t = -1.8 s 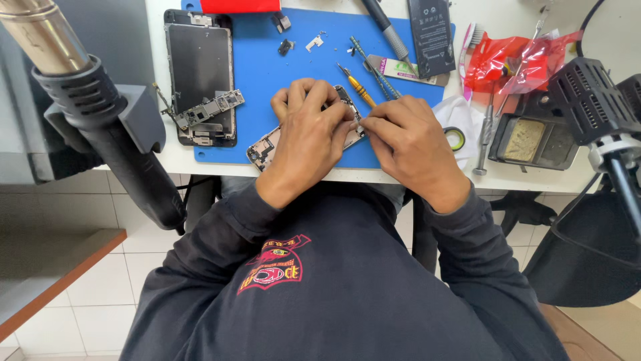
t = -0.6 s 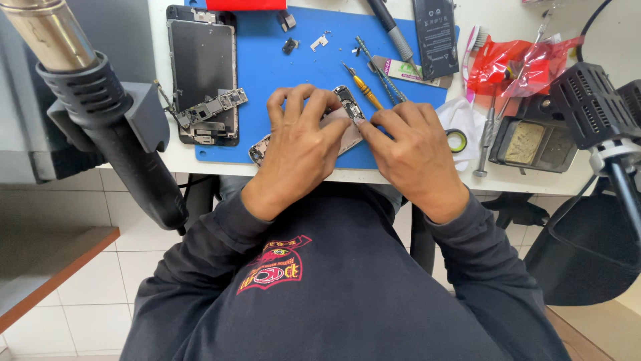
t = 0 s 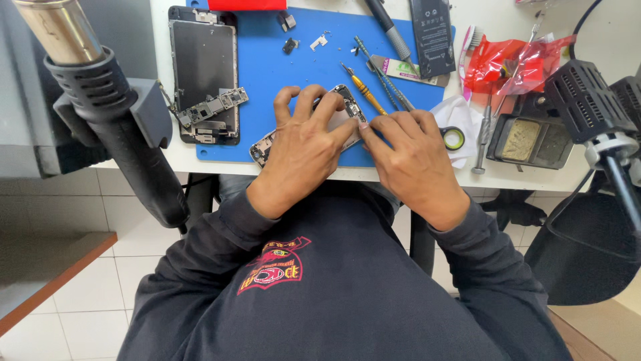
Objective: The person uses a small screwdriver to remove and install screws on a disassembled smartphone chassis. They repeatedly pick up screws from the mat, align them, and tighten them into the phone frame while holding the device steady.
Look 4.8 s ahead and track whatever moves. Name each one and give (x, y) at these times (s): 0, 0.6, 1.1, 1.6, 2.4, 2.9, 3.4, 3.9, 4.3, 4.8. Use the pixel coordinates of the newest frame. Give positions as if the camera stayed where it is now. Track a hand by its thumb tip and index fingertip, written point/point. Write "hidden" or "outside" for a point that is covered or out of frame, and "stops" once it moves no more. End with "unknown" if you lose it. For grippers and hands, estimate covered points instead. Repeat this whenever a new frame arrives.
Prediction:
gold precision screwdriver: (367, 92) (367, 92) (367, 92) (367, 92) (365, 91) (365, 91) (383, 84) (379, 73) (378, 68) (376, 59)
left hand: (344, 127)/(352, 126) (342, 127)/(351, 125) (342, 129)/(351, 126) (344, 134)/(355, 126) (339, 129)/(352, 123) (305, 113)/(306, 105) (311, 104)/(311, 95) (313, 99)/(312, 90) (320, 95)/(317, 86) (310, 84)/(309, 75)
right hand: (368, 136)/(364, 129) (375, 127)/(370, 129) (375, 130)/(364, 129) (375, 134)/(366, 129) (376, 112)/(377, 108) (373, 99)/(379, 98) (386, 92)/(390, 93) (388, 79)/(392, 77) (387, 75)/(386, 68) (384, 64)/(382, 58)

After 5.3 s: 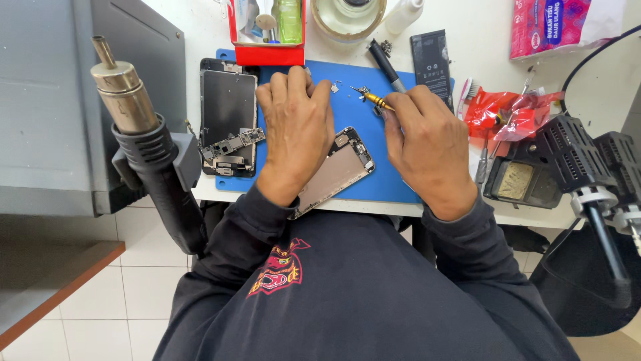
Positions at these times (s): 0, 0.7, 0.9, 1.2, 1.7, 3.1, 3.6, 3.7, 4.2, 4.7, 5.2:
gold precision screwdriver: (382, 102) (375, 101) (380, 97) (382, 99) (384, 99) (380, 118) (382, 119) (383, 119) (384, 120) (386, 121) (416, 127)
tiny screw: hidden hidden hidden hidden (336, 83) (340, 103) (344, 104) (345, 105) (347, 105) (346, 106) (375, 109)
left hand: (320, 99)/(325, 93) (313, 85)/(319, 93) (317, 90)/(325, 93) (317, 88)/(332, 77) (330, 85)/(327, 86) (336, 97)/(339, 111) (337, 97)/(345, 109) (338, 98)/(346, 109) (340, 98)/(347, 109) (336, 94)/(349, 108) (362, 161)/(355, 159)
right hand: (388, 109)/(387, 102) (384, 110)/(382, 101) (388, 105)/(388, 101) (392, 107)/(390, 102) (392, 107)/(391, 99) (393, 126)/(391, 117) (393, 124)/(388, 118) (395, 124)/(390, 116) (394, 124)/(390, 117) (396, 126)/(391, 119) (420, 133)/(421, 132)

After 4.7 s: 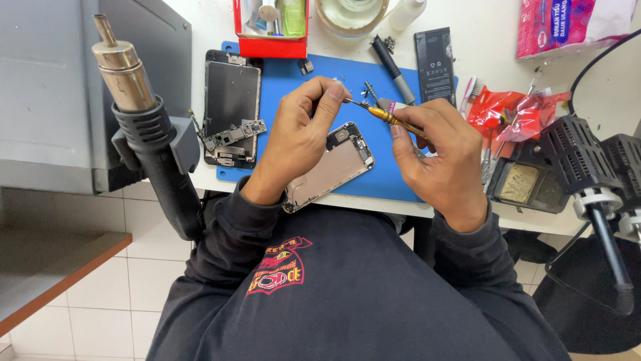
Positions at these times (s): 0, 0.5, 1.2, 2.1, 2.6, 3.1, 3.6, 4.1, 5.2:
gold precision screwdriver: (387, 116) (417, 123) (404, 161) (401, 161) (401, 161) (399, 160) (379, 153) (374, 151) (374, 149)
tiny screw: (347, 99) (376, 103) (372, 147) (367, 147) stops
left hand: (337, 86)/(349, 101) (363, 157)/(356, 154) (364, 163)/(364, 155) (363, 165)/(361, 156) (362, 166)/(361, 156) (362, 166)/(362, 156) (362, 166)/(360, 156) (361, 163)/(360, 154) (357, 163)/(360, 156)
right hand: (396, 121)/(391, 113) (420, 129)/(421, 127) (403, 156)/(404, 160) (397, 158)/(400, 161) (395, 158)/(400, 160) (396, 159)/(400, 159) (390, 153)/(394, 161) (380, 153)/(381, 139) (380, 147)/(370, 125)

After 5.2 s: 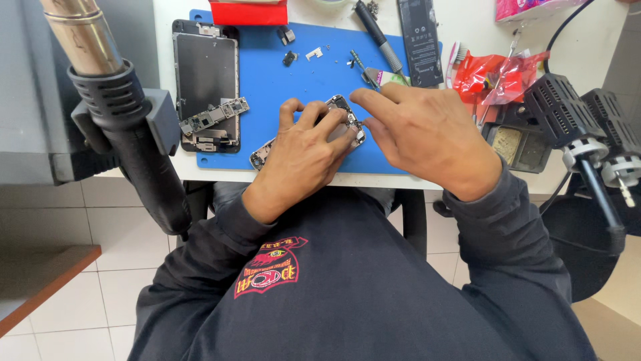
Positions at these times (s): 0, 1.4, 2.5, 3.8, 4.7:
gold precision screwdriver: (366, 122) (394, 93) (400, 96) (377, 107) (371, 105)
small silver metal bracket: (314, 53) (314, 53) hidden (354, 98) (358, 104)
left hand: (348, 139)/(350, 131) (339, 110)/(339, 104) (322, 58)/(305, 65) (352, 95)/(352, 103) (353, 98)/(357, 101)
right hand: (372, 120)/(360, 97) (385, 88)/(386, 76) (390, 91)/(390, 81) (375, 108)/(370, 101) (366, 108)/(363, 95)

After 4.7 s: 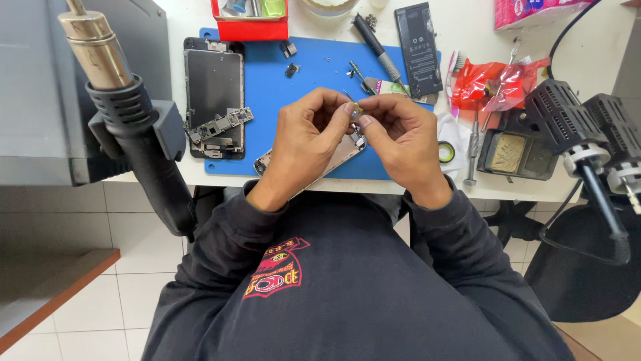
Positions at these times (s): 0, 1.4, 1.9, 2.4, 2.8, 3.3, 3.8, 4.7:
small silver metal bracket: (356, 111) (359, 116) (353, 120) (353, 125) (362, 122) (375, 108) (369, 84) (376, 89)
left hand: (350, 106)/(354, 109) (356, 116)/(361, 111) (348, 116)/(354, 109) (346, 119)/(352, 112) (321, 103)/(329, 92) (336, 79)/(334, 93) (331, 82)/(339, 94) (332, 78)/(332, 85)
right hand: (364, 115)/(361, 103) (361, 117)/(363, 111) (359, 119)/(356, 120) (354, 127)/(358, 120) (363, 124)/(366, 120) (382, 118)/(383, 112) (376, 97)/(376, 89) (379, 97)/(381, 91)

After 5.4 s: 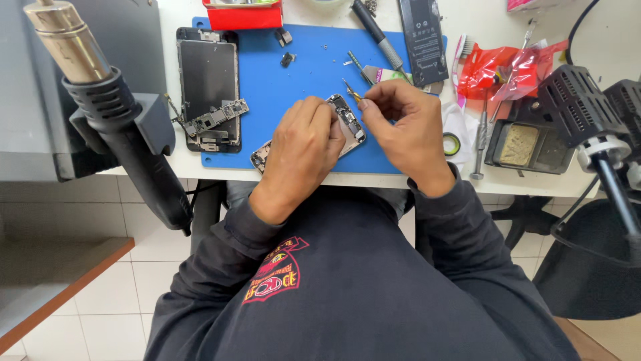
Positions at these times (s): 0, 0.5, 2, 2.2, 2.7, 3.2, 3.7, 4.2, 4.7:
small silver metal bracket: (362, 101) (359, 123) (350, 119) (350, 121) (352, 122) (350, 117) stops
left hand: (330, 121)/(330, 124) (338, 127)/(336, 126) (341, 122)/(349, 112) (343, 125)/(351, 116) (325, 122)/(332, 115) (325, 128)/(336, 119) (322, 126)/(336, 118) (325, 128)/(341, 120) (329, 125)/(339, 117)
right hand: (365, 101)/(367, 97) (368, 113)/(360, 112) (353, 122)/(353, 121) (353, 125)/(352, 123) (357, 125)/(361, 126) (355, 124)/(359, 126) stops

